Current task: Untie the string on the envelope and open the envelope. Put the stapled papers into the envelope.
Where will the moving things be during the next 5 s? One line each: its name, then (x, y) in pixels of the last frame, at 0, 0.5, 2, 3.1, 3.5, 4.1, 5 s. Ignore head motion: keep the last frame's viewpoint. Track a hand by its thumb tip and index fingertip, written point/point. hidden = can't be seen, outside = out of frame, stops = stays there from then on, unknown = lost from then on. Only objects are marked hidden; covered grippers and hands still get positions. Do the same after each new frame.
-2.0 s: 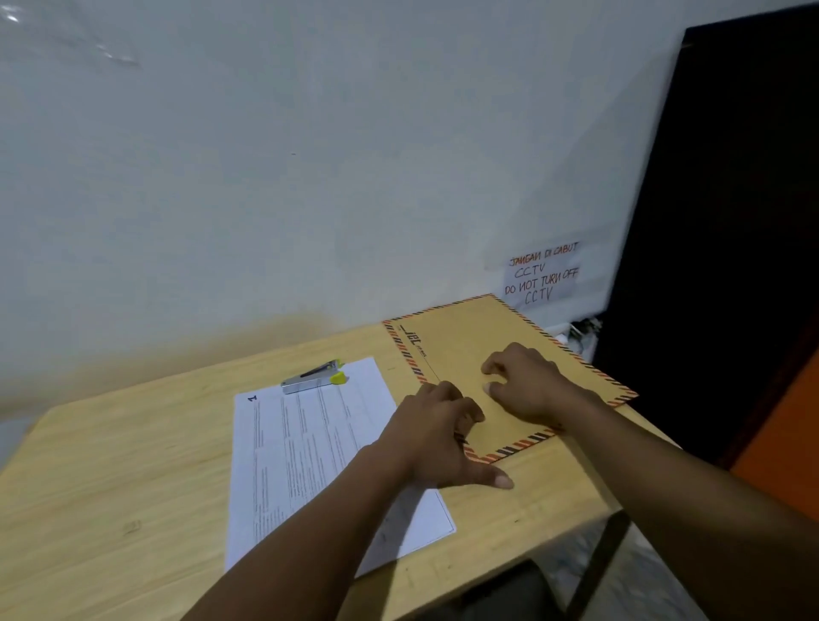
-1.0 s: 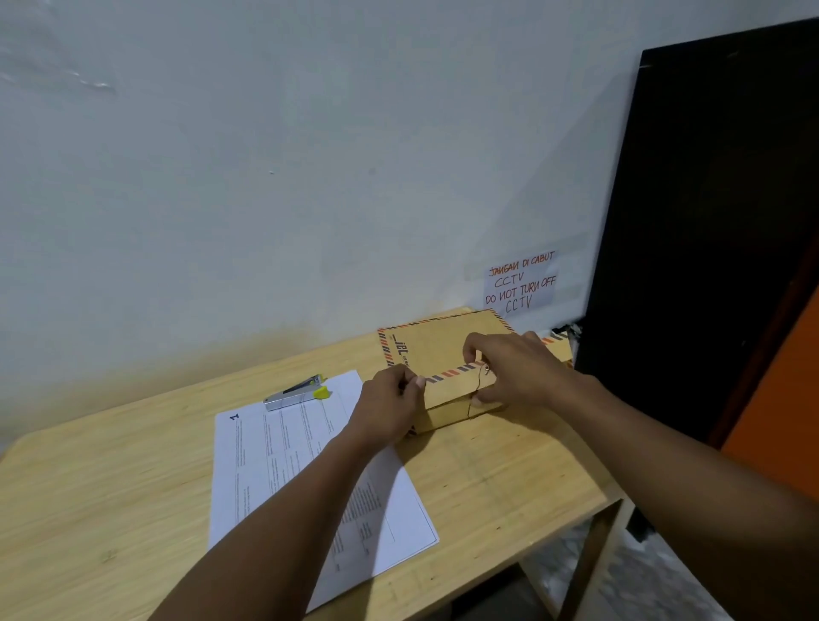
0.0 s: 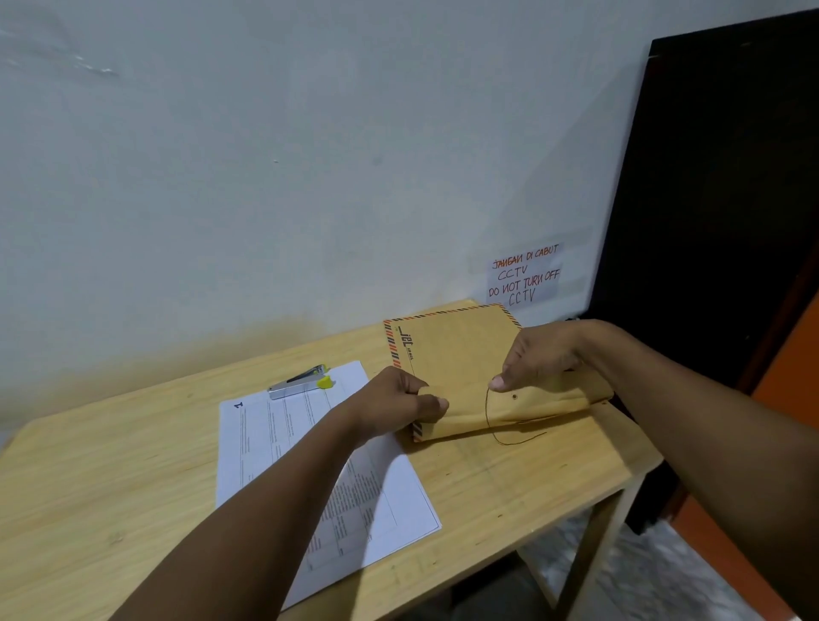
brown envelope with striped border: (473, 361) (479, 388) (479, 388) (479, 388) (479, 388) (479, 388) (476, 373)
stapled white printed papers: (311, 464) (311, 464) (311, 475) (264, 378) (420, 306) (596, 385) (695, 436)
left hand: (445, 404)/(425, 422) (415, 370)/(411, 399) (256, 412)/(241, 387) (227, 379)/(249, 352) (371, 353)/(368, 324) (478, 349)/(470, 329) (524, 477)/(512, 467)
right hand: (488, 385)/(535, 380) (441, 373)/(453, 380) (320, 376)/(322, 352) (354, 336)/(349, 332) (530, 317)/(519, 312) (609, 387)/(591, 354) (687, 429)/(674, 385)

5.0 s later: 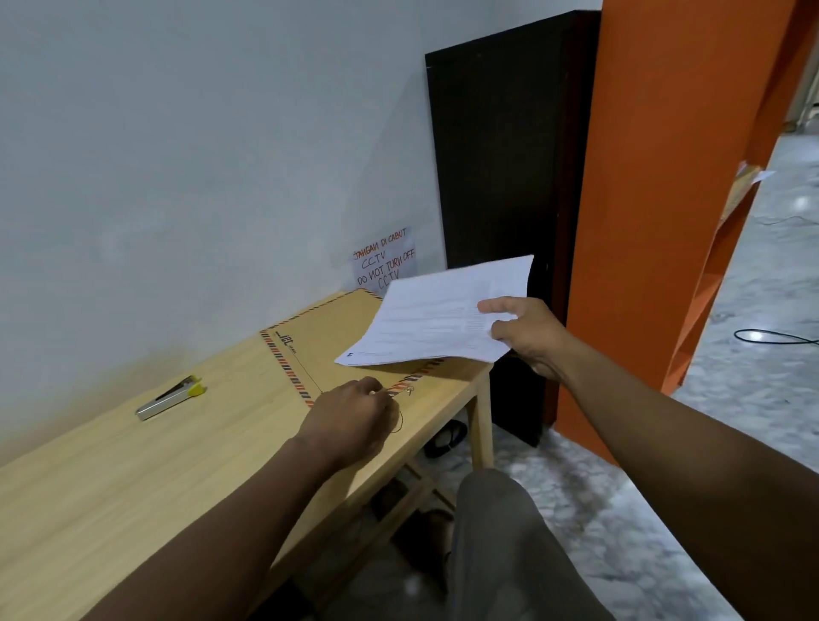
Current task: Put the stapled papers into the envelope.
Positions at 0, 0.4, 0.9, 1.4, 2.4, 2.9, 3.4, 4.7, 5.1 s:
brown envelope with striped border: (343, 343) (341, 344) (335, 326) (327, 328) (337, 326) (341, 321) (343, 324) (337, 320) (336, 318)
stapled white printed papers: (438, 315) (447, 301) (470, 281) (467, 326) (505, 299) (498, 282) (469, 299) (403, 345) hidden
left hand: (393, 407)/(387, 406) (408, 392)/(400, 385) (361, 369)/(370, 339) (347, 367)/(361, 350) (377, 363)/(379, 325) (374, 370)/(380, 324) (383, 376)/(388, 324) (375, 381)/(389, 319) (361, 375)/(385, 319)
right hand: (492, 333)/(482, 307) (500, 306)/(489, 281) (531, 292)/(515, 276) (567, 305)/(542, 299) (600, 278)/(576, 274) (566, 280)/(548, 268) (530, 296)/(517, 278) (420, 333)/(420, 319) (392, 332)/(389, 326)

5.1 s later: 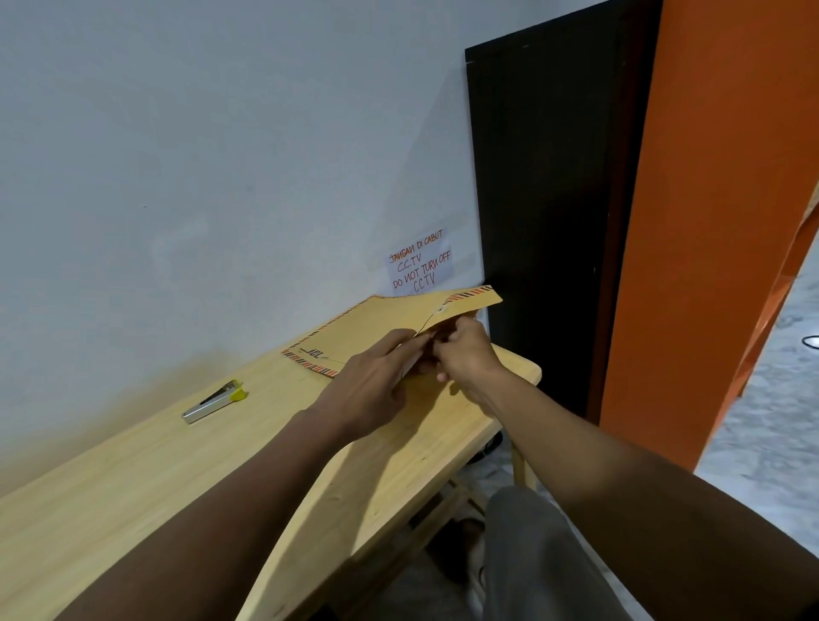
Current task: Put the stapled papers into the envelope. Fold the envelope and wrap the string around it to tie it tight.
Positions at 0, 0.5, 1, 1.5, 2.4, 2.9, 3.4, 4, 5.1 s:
brown envelope with striped border: (376, 327) (367, 327) (370, 337) (361, 341) (366, 342) (354, 336) (354, 300) (396, 444) (403, 457)
left hand: (403, 386)/(428, 329) (387, 389)/(411, 333) (367, 403)/(391, 352) (355, 404)/(369, 365) (358, 392)/(357, 382) (355, 365)/(355, 357) (256, 184)/(243, 169) (282, 365)/(282, 363) (316, 405)/(317, 373)
right hand: (434, 341)/(430, 334) (422, 352)/(422, 343) (453, 353)/(464, 358) (420, 350)/(415, 329) (428, 354)/(424, 353) (421, 336)/(416, 333) (358, 167)/(353, 139) (324, 387)/(345, 376) (350, 371)/(352, 381)

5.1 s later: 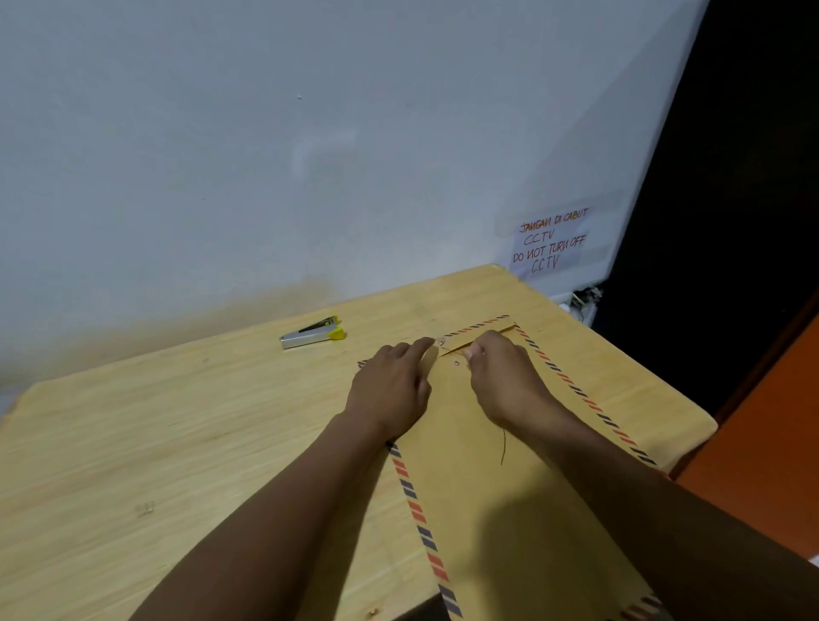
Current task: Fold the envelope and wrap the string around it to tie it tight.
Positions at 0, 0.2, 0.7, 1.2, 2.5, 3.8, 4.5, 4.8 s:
brown envelope with striped border: (512, 467) (513, 468) (511, 464) (514, 459) (509, 444) stops
left hand: (422, 374)/(429, 338) (425, 373)/(439, 341) (426, 374)/(440, 335) (435, 374)/(449, 353) (426, 371)/(420, 351) (424, 366)/(439, 346) (428, 368)/(428, 341) (426, 371)/(403, 322)
right hand: (473, 350)/(473, 362) (467, 366)/(464, 374) (463, 381)/(450, 372) (491, 369)/(472, 369) (432, 337)/(452, 341) (465, 367)/(460, 376) (481, 332)/(474, 334) (441, 329)/(434, 327)

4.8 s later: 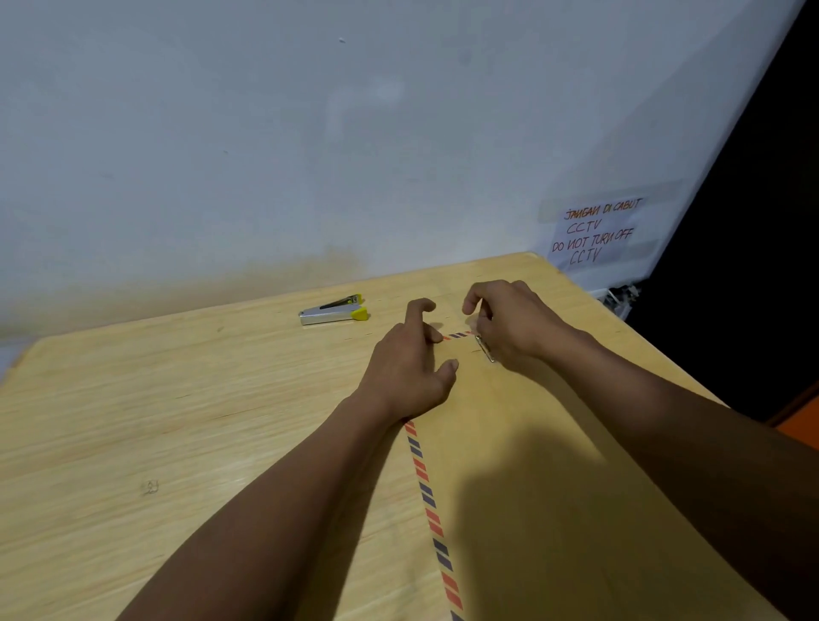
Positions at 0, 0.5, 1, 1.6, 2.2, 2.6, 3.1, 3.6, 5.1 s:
brown envelope with striped border: (544, 458) (545, 456) (546, 457) (546, 462) (546, 466) (518, 458) (509, 448) (515, 444) (482, 439)
left hand: (455, 364)/(435, 308) (423, 362)/(430, 319) (425, 362)/(432, 322) (427, 362)/(440, 337) (426, 364)/(412, 356) (404, 383)/(382, 373) (398, 380)/(378, 370) (396, 379)/(380, 372) (364, 400)/(365, 405)
right hand: (474, 319)/(467, 316) (487, 370)/(482, 363) (486, 333)/(478, 326) (506, 369)/(496, 367) (527, 386)/(563, 351) (510, 384)/(562, 358) (518, 371)/(538, 358) (552, 357)/(543, 346) (417, 402)/(411, 369)

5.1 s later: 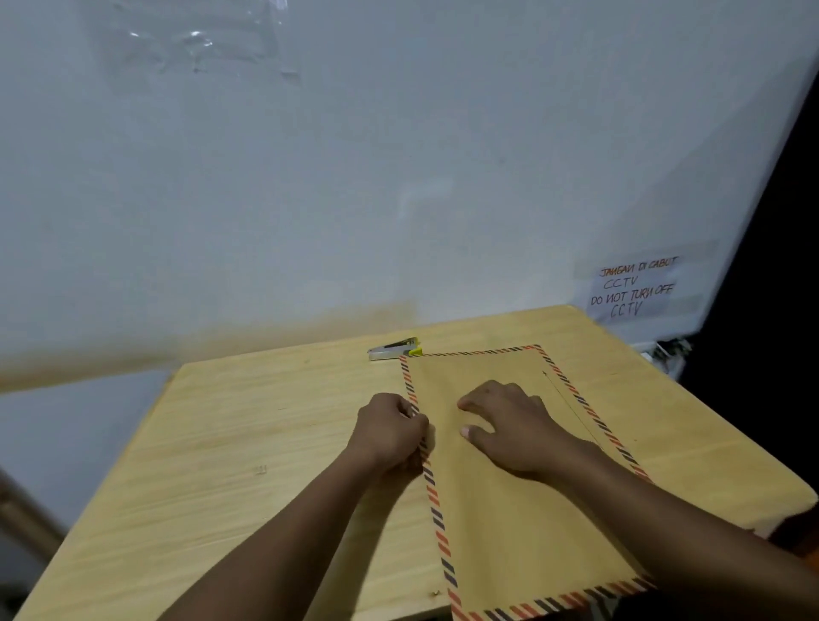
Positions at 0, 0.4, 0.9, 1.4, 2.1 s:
brown envelope with striped border: (518, 461) (513, 459) (509, 446) (452, 414) (444, 403)
silver and yellow stapler: (394, 350) (394, 350) (397, 348) (324, 391) (330, 392)
left hand: (419, 419)/(419, 423) (394, 378)/(380, 374) (390, 351)/(386, 348) (329, 395)/(314, 392) (336, 392)/(321, 391)
right hand: (462, 423)/(458, 397) (457, 423)/(452, 403) (454, 413)/(450, 396) (401, 391)/(402, 376) (393, 380)/(395, 366)

